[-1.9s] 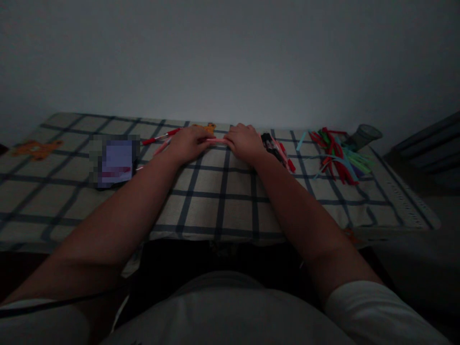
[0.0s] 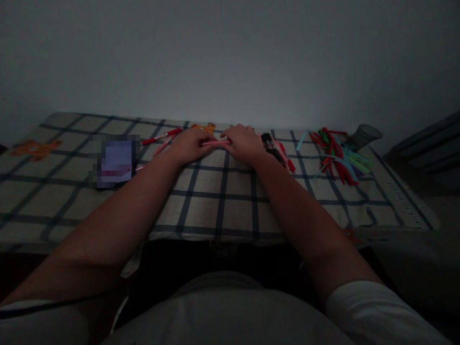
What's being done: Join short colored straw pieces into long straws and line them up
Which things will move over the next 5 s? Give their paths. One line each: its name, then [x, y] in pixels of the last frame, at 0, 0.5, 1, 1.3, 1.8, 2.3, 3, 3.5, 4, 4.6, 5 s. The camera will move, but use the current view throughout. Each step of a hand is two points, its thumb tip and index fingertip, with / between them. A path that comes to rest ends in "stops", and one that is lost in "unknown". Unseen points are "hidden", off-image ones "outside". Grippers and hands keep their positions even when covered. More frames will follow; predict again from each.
right hand: [220, 142]/[221, 138] [221, 141]/[223, 141] [219, 143]/[221, 138] [220, 142]/[222, 143] [219, 143]/[222, 140] [219, 143]/[221, 139] [222, 139]/[223, 138] [226, 136]/[224, 135] stops

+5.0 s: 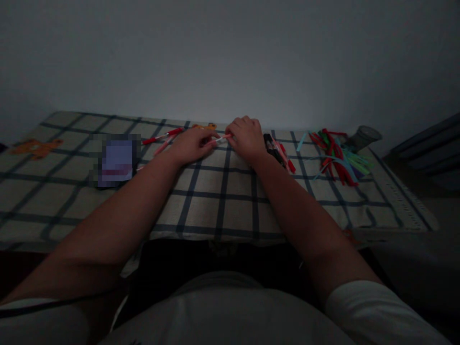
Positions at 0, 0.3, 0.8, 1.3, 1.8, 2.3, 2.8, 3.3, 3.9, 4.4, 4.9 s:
thin white straw: [220, 139] [219, 139] [219, 137] [217, 134] [211, 130] [213, 132] [218, 137] stops
pinkish red straw piece: [209, 143] [208, 142] [206, 141] [204, 139] [202, 136] [203, 137] [206, 141] stops
left hand: [215, 145]/[218, 139] [214, 144]/[216, 140] [210, 141]/[213, 138] [209, 139]/[211, 137] [207, 135]/[208, 132] [208, 137]/[209, 134] [212, 141]/[213, 139] stops
right hand: [226, 135]/[225, 133] [226, 134]/[225, 133] [229, 130]/[228, 130] [232, 129]/[232, 127] [229, 135]/[232, 138] [234, 138]/[233, 140] [235, 138]/[236, 141] [235, 138]/[235, 140] [231, 135]/[230, 133] stops

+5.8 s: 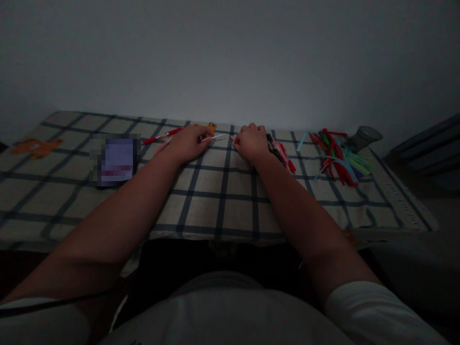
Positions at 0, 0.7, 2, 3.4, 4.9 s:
thin white straw: [218, 137] [219, 138] [220, 128] [221, 128] [227, 124]
right hand: [235, 139]/[236, 142] [234, 138]/[236, 140] [212, 132]/[211, 136] [214, 130]/[215, 135] [221, 109]/[223, 121]

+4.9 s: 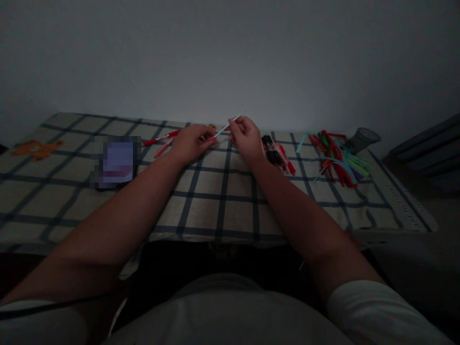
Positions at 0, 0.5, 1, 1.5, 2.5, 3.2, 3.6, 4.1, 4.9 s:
thin white straw: [227, 126] [234, 127] [231, 139] [230, 145] [230, 144] [230, 144] [229, 143] [223, 139] [227, 142]
right hand: [222, 111]/[223, 123] [230, 114]/[229, 118] [230, 141]/[225, 130] [233, 146]/[228, 142] [235, 146]/[233, 147] [235, 146]/[233, 147] [233, 143]/[231, 144] [223, 140]/[220, 135] [219, 143]/[219, 144]

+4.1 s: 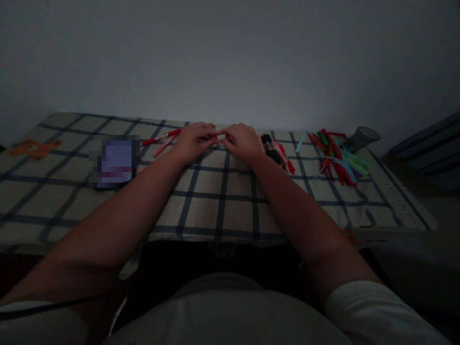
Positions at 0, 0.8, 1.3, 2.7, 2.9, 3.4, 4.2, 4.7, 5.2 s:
thin white straw: [223, 138] [227, 141] [228, 143] [226, 142] [226, 141] [233, 131] [234, 121] [232, 122] [225, 129]
right hand: [222, 139]/[219, 135] [219, 142]/[219, 143] [231, 137]/[227, 140] [233, 143]/[232, 145] [233, 143]/[231, 144] [234, 134]/[228, 132] [223, 112]/[227, 122] [219, 116]/[225, 123] [214, 130]/[219, 133]

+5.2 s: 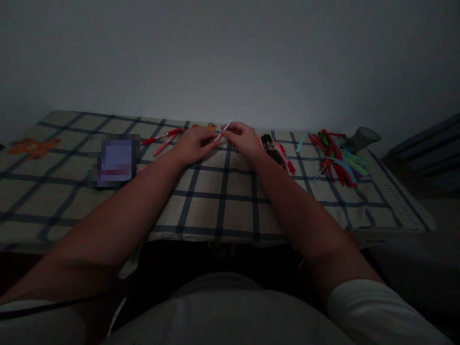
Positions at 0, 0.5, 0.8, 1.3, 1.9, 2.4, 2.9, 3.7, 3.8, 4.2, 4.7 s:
left hand: [220, 142]/[220, 144] [219, 139]/[217, 143] [219, 140]/[218, 142] [218, 140]/[218, 141] [214, 136]/[214, 137] [215, 137]/[213, 140] [216, 140]/[213, 142] stops
right hand: [215, 130]/[220, 133] [215, 124]/[220, 129] [215, 119]/[222, 129] [216, 122]/[221, 127] [236, 142]/[235, 143] [235, 144]/[235, 147] [232, 130]/[227, 126] [227, 116]/[229, 116] stops

